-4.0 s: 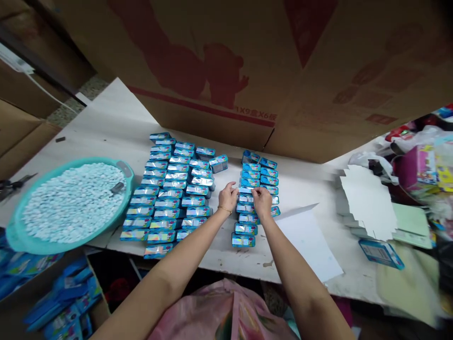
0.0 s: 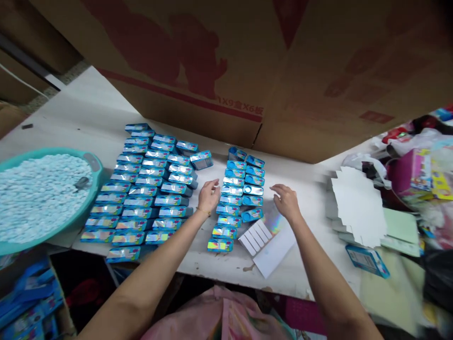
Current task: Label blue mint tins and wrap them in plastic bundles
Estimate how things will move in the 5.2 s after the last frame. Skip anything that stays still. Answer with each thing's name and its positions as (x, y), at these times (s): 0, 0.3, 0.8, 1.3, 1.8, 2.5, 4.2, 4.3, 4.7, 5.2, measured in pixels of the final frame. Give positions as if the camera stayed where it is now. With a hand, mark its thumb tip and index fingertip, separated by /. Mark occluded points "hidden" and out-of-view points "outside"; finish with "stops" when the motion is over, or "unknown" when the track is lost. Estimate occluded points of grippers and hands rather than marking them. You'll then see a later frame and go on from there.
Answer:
holographic sticker sheet: (269, 240) (281, 250) (280, 251) (260, 247) stops
holographic label strip: hidden hidden hidden (251, 197) (228, 184) (231, 172) (233, 174) stops
left hand: (221, 189)/(223, 182) (262, 218)/(262, 211) (266, 221)/(267, 223) (242, 202)/(245, 197) (222, 186)/(220, 179) (223, 173)/(222, 166) (227, 171)/(224, 167) stops
right hand: (271, 195)/(264, 188) (277, 214)/(274, 218) (273, 220)/(263, 213) (264, 197)/(261, 198) (238, 182)/(237, 182) (238, 172)/(237, 171) unknown

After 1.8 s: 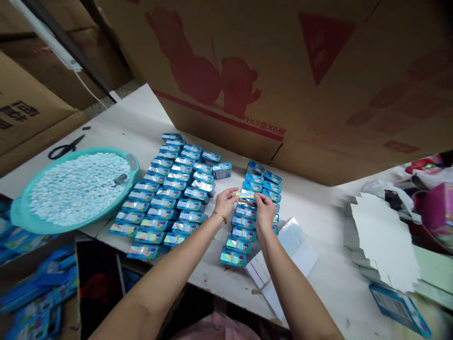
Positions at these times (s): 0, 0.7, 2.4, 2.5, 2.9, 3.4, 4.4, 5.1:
holographic label strip: (246, 195) (248, 184) (250, 186) (250, 186) (252, 187) (251, 186) (249, 186) (254, 185)
left hand: (241, 196)/(239, 189) (241, 184)/(240, 177) (245, 183)/(242, 178) (245, 182)/(242, 179) (245, 182)/(242, 178) (245, 182)/(241, 178) (245, 182)/(241, 177) (247, 190)/(245, 184)
right hand: (257, 194)/(256, 194) (256, 185)/(255, 184) unknown

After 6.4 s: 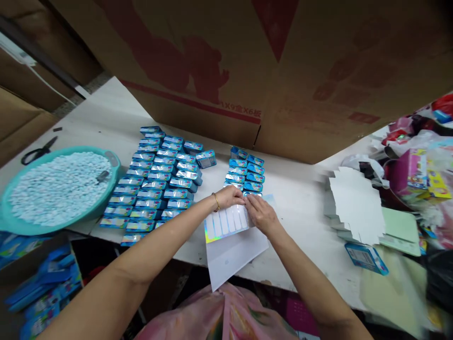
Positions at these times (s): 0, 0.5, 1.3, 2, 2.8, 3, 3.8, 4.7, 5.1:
holographic sticker sheet: (235, 238) (232, 222) (233, 205) stops
holographic label strip: hidden (239, 177) (233, 162) (237, 168) stops
holographic label strip: hidden hidden hidden hidden hidden hidden (242, 145) (235, 157) (235, 157)
left hand: (244, 203)/(242, 206) (228, 184)/(235, 183) (225, 161)/(222, 157) (236, 178)/(233, 175) (234, 183)/(229, 184) (234, 182)/(229, 181) unknown
right hand: (250, 208)/(243, 199) (247, 177)/(244, 179) (240, 159)/(239, 163) (247, 168)/(243, 164) unknown

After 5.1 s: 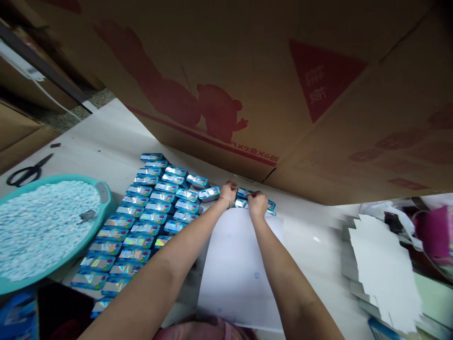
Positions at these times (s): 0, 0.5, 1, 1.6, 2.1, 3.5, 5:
holographic sticker sheet: (239, 264) (244, 273) (264, 324) outside (303, 335) outside outside
bunch of blue mint tins: hidden hidden hidden (224, 282) (199, 262) (196, 257) (196, 257)
left hand: (237, 190)/(238, 186) (238, 219)/(236, 222) (252, 315)/(255, 295) (253, 302)/(254, 276) (215, 270)/(219, 249) outside outside
right hand: (252, 195)/(251, 195) (265, 223)/(262, 221) outside/(287, 330) outside outside outside/(323, 339) outside

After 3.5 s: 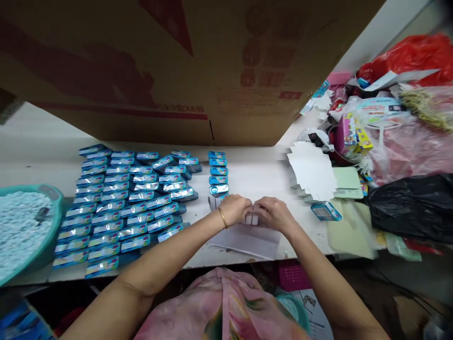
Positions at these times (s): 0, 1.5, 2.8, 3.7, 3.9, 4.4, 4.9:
holographic sticker sheet: (248, 231) (283, 238) (258, 223) (258, 223) (262, 225) (268, 227) (265, 234)
holographic label strip: hidden (294, 211) (214, 203) (221, 200) stops
left hand: (253, 210)/(248, 211) (284, 207)/(279, 213) (209, 204)/(205, 200) (217, 207)/(220, 199) (250, 205)/(248, 198) (260, 213)/(264, 211) (260, 215)/(263, 213)
right hand: (256, 209)/(253, 208) (301, 218)/(293, 212) (220, 198)/(220, 200) (256, 195)/(250, 190) (269, 207)/(264, 204) (279, 201)/(274, 195) (280, 205)/(274, 202)

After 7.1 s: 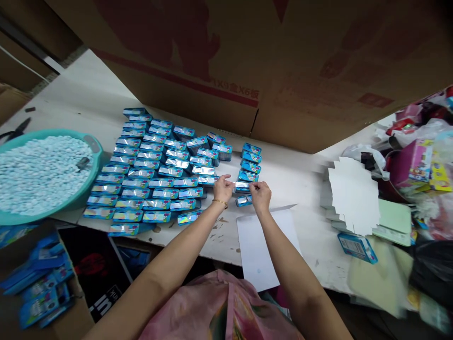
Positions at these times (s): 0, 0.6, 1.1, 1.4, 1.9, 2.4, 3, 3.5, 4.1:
holographic sticker sheet: (268, 247) (268, 247) (278, 250) (277, 240) (272, 242) (266, 248) stops
holographic label strip: hidden hidden hidden hidden hidden (294, 206) (246, 176) (244, 175) (252, 177)
left hand: (234, 183)/(231, 176) (232, 189)/(238, 181) (279, 212)/(278, 205) (285, 218)/(282, 219) (285, 220)/(291, 217) (272, 197)/(278, 198) (239, 175)/(236, 168) (236, 174)/(233, 165) (257, 191)/(261, 189)
right hand: (252, 184)/(250, 186) (252, 192)/(247, 185) (298, 221)/(293, 218) (307, 234)/(299, 226) (301, 223)/(294, 216) (303, 207)/(299, 209) (254, 175)/(255, 181) (252, 174)/(251, 176) (280, 202)/(276, 199)

